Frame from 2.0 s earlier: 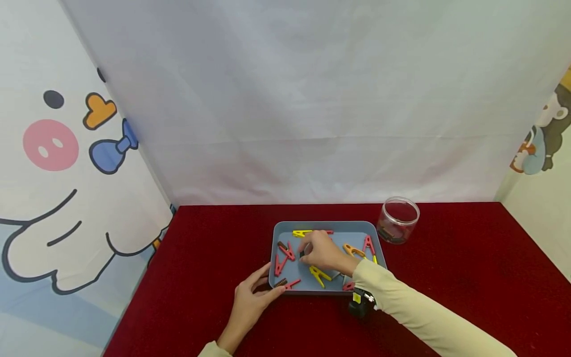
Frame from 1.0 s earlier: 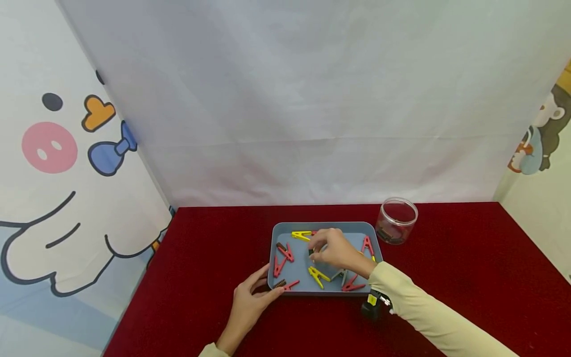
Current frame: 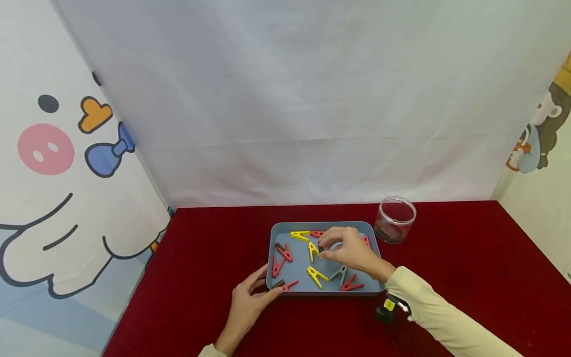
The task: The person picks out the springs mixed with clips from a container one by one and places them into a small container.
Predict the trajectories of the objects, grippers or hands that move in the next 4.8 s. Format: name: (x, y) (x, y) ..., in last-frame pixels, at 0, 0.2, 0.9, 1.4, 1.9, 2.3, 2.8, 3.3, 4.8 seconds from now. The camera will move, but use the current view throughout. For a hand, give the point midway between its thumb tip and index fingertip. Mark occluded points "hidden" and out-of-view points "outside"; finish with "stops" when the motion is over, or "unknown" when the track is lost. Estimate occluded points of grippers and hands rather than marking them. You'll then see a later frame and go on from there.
small dark coil spring: (320, 249) (323, 249) (328, 248) (333, 249) (338, 246) (343, 243) (351, 238) (358, 234) (375, 223)
right hand: (314, 247) (315, 246) (321, 248) (326, 250) (330, 246) (335, 243) (342, 238) (350, 234) (367, 224)

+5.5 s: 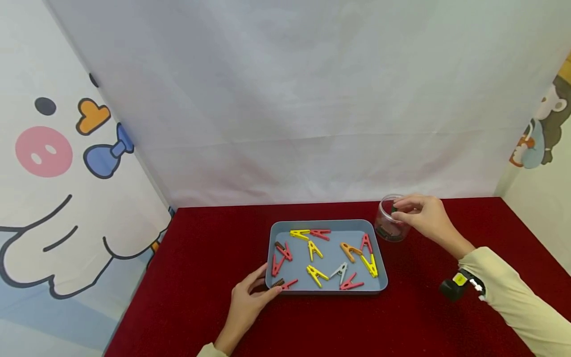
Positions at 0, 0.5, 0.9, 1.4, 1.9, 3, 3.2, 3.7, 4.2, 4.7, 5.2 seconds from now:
right hand: (383, 209) (386, 207) (388, 205) (383, 206) (366, 209) (341, 227) (337, 229) (324, 238) (314, 245) (304, 251) (296, 255)

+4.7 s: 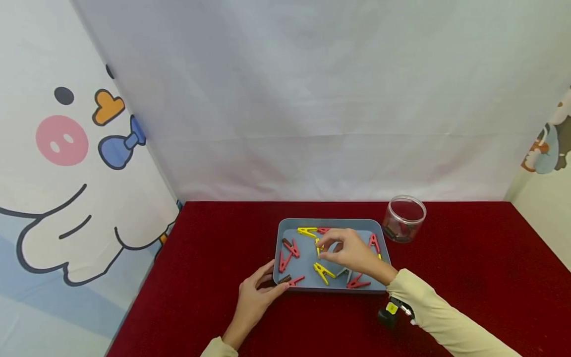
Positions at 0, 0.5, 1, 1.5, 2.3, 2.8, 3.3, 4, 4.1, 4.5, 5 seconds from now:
small brown coil spring: (285, 280) (285, 280) (285, 280) (285, 280) (283, 278) (291, 270) (293, 267) (296, 262) (295, 262) (288, 266) (288, 266)
right hand: (312, 248) (304, 253) (297, 257) (289, 262) (282, 270) (289, 266) (290, 261) (291, 260) (290, 261) (289, 261) (283, 263)

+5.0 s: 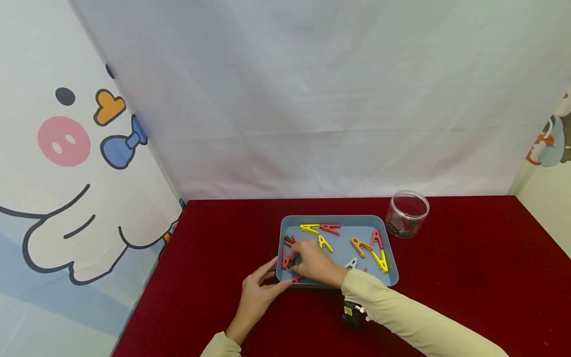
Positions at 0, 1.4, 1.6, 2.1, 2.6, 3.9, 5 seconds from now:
small brown coil spring: (291, 263) (306, 263) (308, 263) (317, 261) (323, 261) (348, 254) (364, 247)
right hand: (286, 260) (301, 259) (304, 258) (311, 258) (317, 258) (341, 251) (357, 244)

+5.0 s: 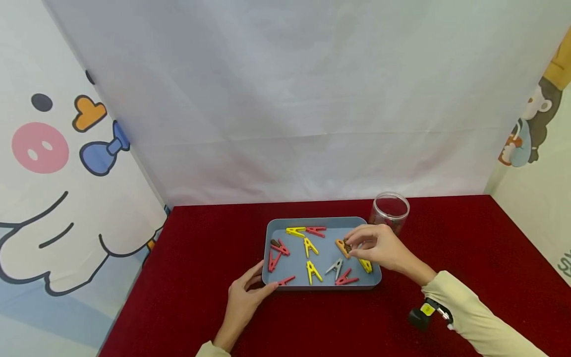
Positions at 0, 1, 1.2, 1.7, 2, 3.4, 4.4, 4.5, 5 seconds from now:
small brown coil spring: (348, 248) (363, 235) (364, 234) (373, 226) (376, 224) (387, 210) (390, 205) (391, 204) hidden
right hand: (341, 245) (355, 234) (356, 233) (364, 226) (369, 223) (376, 210) (379, 205) (379, 205) (383, 203)

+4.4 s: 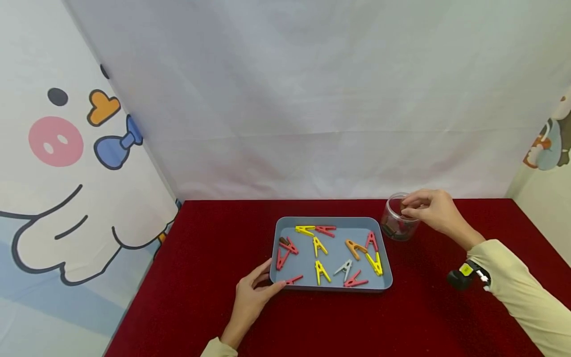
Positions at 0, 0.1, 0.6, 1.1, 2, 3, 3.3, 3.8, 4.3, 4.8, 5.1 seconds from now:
right hand: (392, 207) (392, 206) (396, 204) (380, 206) (351, 216) (322, 223) (314, 224) (303, 229) (289, 232) (282, 233) (280, 236)

